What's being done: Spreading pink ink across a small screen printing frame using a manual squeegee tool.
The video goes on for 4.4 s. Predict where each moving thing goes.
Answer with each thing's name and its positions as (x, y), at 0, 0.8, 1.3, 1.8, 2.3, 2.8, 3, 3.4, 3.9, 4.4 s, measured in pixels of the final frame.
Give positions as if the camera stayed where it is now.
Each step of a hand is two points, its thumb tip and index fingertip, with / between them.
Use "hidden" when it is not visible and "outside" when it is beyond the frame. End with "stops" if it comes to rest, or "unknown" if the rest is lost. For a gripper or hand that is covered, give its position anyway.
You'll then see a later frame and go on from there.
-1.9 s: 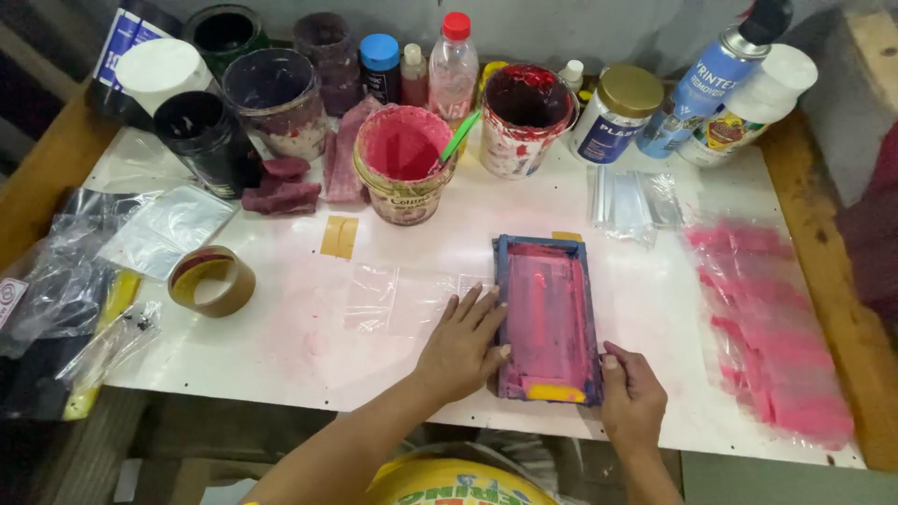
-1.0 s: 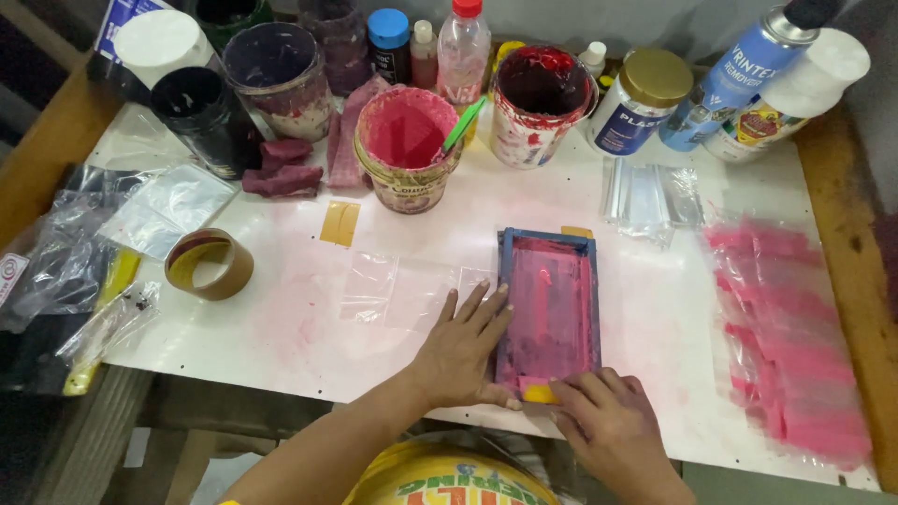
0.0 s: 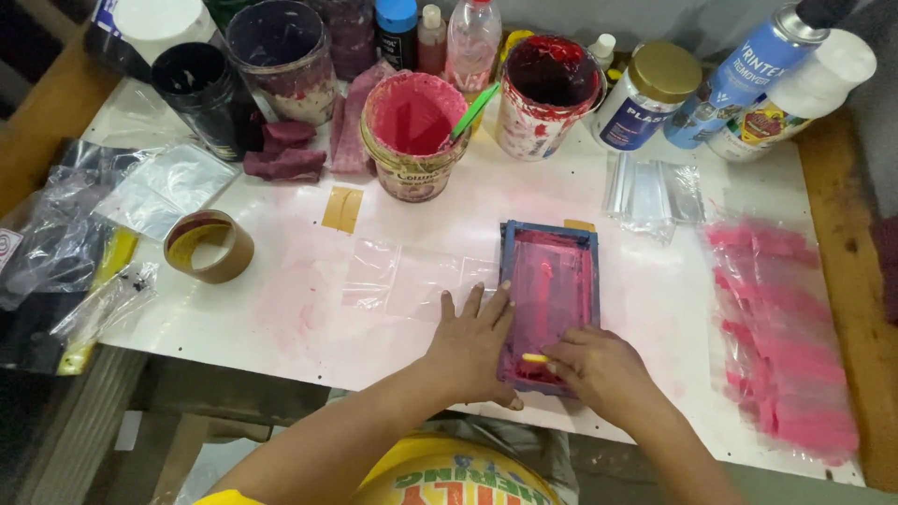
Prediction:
yellow-handled squeegee: (542, 362) (540, 368) (536, 368) (556, 330) (557, 253) (552, 252) (552, 252) (551, 267) (547, 342) (556, 257)
left hand: (521, 408)/(518, 302) (532, 399)/(520, 292) (529, 394)/(516, 290) stops
right hand: (550, 363)/(545, 354) (546, 370)/(549, 372) (540, 372)/(549, 375) (566, 336)/(560, 326) (567, 254)/(566, 255) (564, 255)/(566, 261) (559, 254)/(565, 261) (562, 266)/(567, 277) (562, 349)/(556, 346) (568, 257)/(567, 262)

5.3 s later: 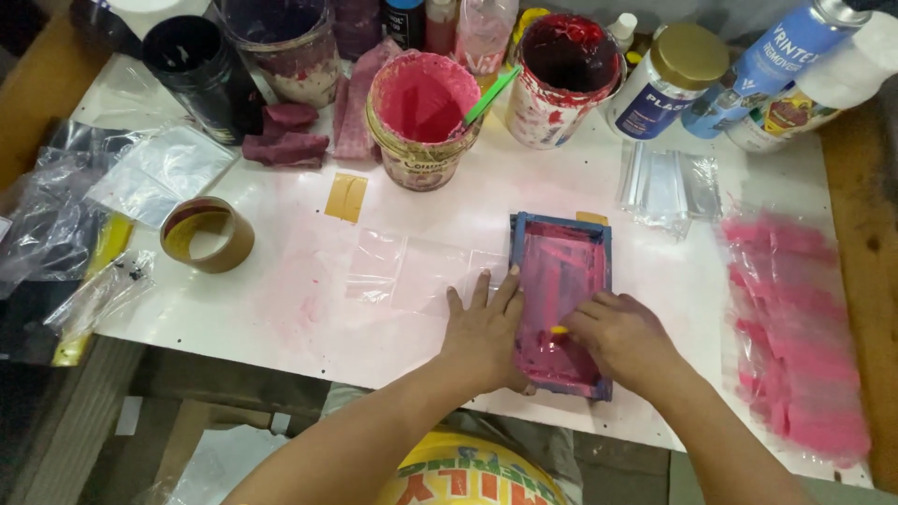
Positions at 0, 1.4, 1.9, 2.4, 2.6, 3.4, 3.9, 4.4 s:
yellow-handled squeegee: (563, 332) (559, 259) (559, 248) (551, 338) (555, 324) (557, 245) (554, 319) (563, 249)
right hand: (572, 328)/(574, 333) (568, 264)/(569, 267) (569, 251)/(570, 257) (573, 341)/(562, 344) (570, 327)/(572, 333) (564, 249)/(568, 255) (569, 326)/(565, 327) (575, 256)/(568, 252)

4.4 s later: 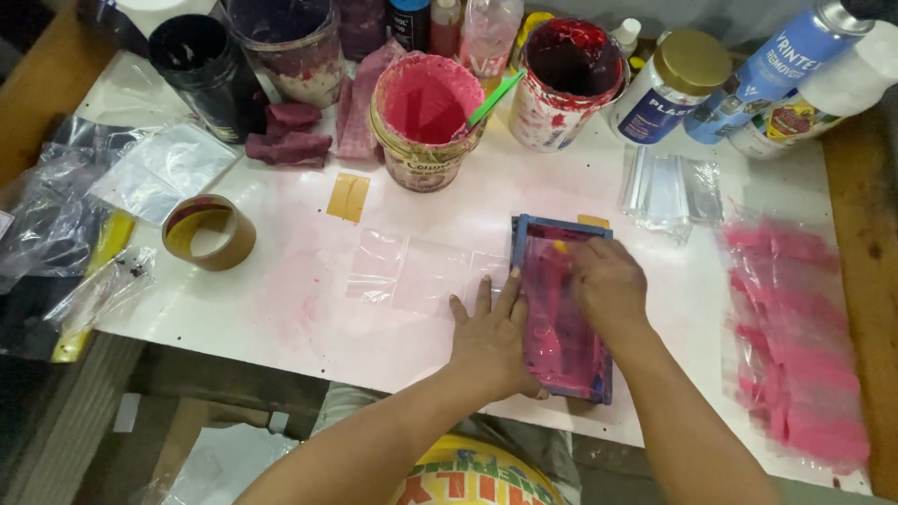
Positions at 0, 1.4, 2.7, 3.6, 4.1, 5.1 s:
yellow-handled squeegee: (563, 251) (569, 234) (562, 248) (568, 252) (560, 239) (569, 310)
right hand: (575, 258)/(568, 255) (587, 239)/(581, 230) (577, 251)/(579, 248) (581, 257)/(584, 252) (573, 242)/(568, 241) (582, 312)/(574, 305)

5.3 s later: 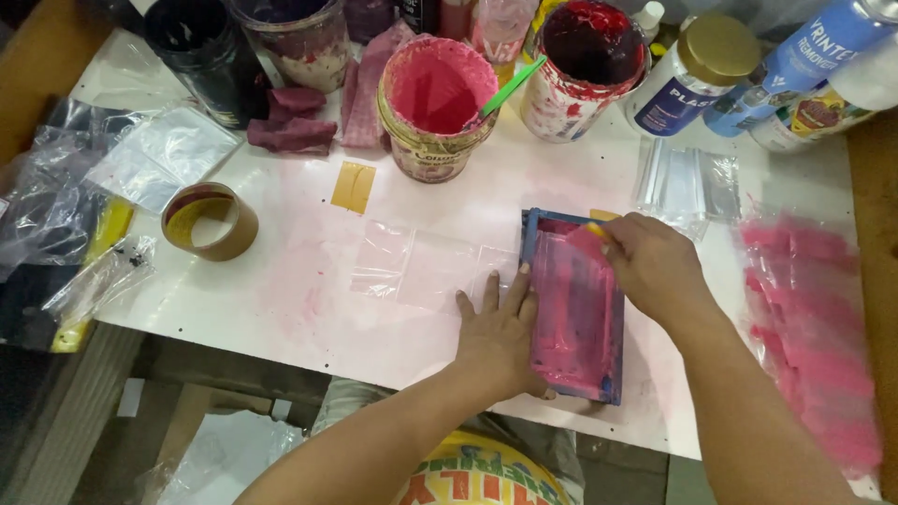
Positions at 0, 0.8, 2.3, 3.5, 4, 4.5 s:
yellow-handled squeegee: (591, 238) (579, 230) (584, 240) (570, 248) (560, 359) (589, 242)
right hand: (602, 243)/(603, 233) (596, 232)/(588, 230) (596, 247)/(596, 240) (581, 247)/(577, 250) (550, 382)/(561, 355) (597, 252)/(600, 242)

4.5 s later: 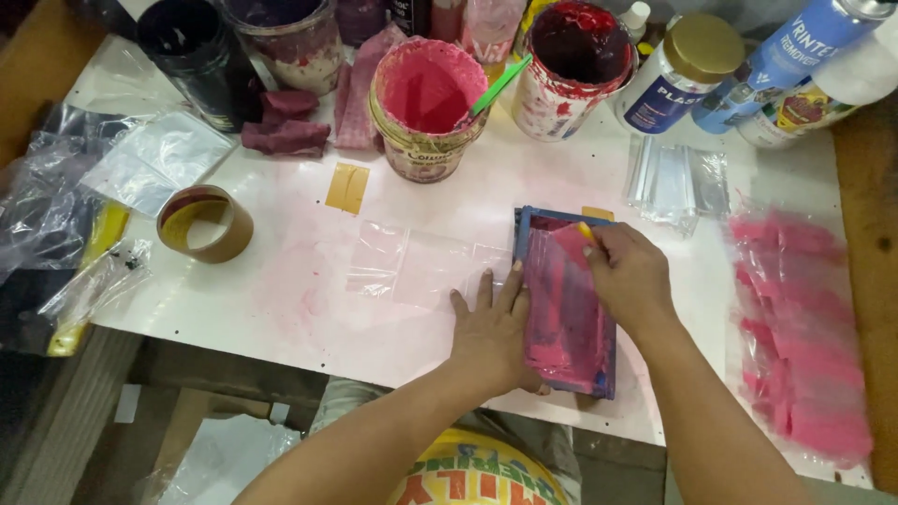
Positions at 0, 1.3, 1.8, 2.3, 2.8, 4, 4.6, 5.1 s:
yellow-handled squeegee: (579, 240) (551, 297) (568, 327) (568, 248) (565, 253) (570, 313) (565, 244) (564, 245)
right hand: (588, 249)/(591, 240) (563, 301)/(557, 301) (577, 333)/(574, 325) (578, 253)/(577, 246) (577, 256)/(573, 251) (578, 311)/(572, 300) (574, 250)/(574, 240) (572, 251)/(575, 251)

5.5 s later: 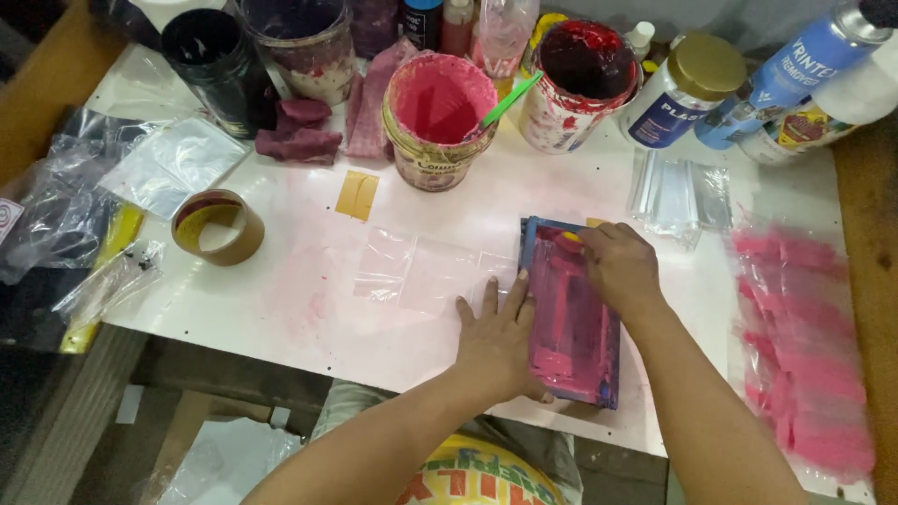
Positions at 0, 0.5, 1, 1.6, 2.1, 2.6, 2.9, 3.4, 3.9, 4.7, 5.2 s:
yellow-handled squeegee: (574, 240) (558, 355) (591, 269) (572, 259) (577, 240) (568, 258) (557, 341) (579, 303) (573, 259) (573, 245) (554, 351)
right hand: (584, 244)/(581, 242) (574, 372)/(561, 358) (597, 279)/(593, 271) (584, 263)/(581, 256) (589, 244)/(581, 241) (582, 258)/(573, 260) (567, 345)/(560, 345) (597, 306)/(585, 293) (582, 262)/(580, 257) (578, 248)/(577, 244) (562, 352)/(556, 355)

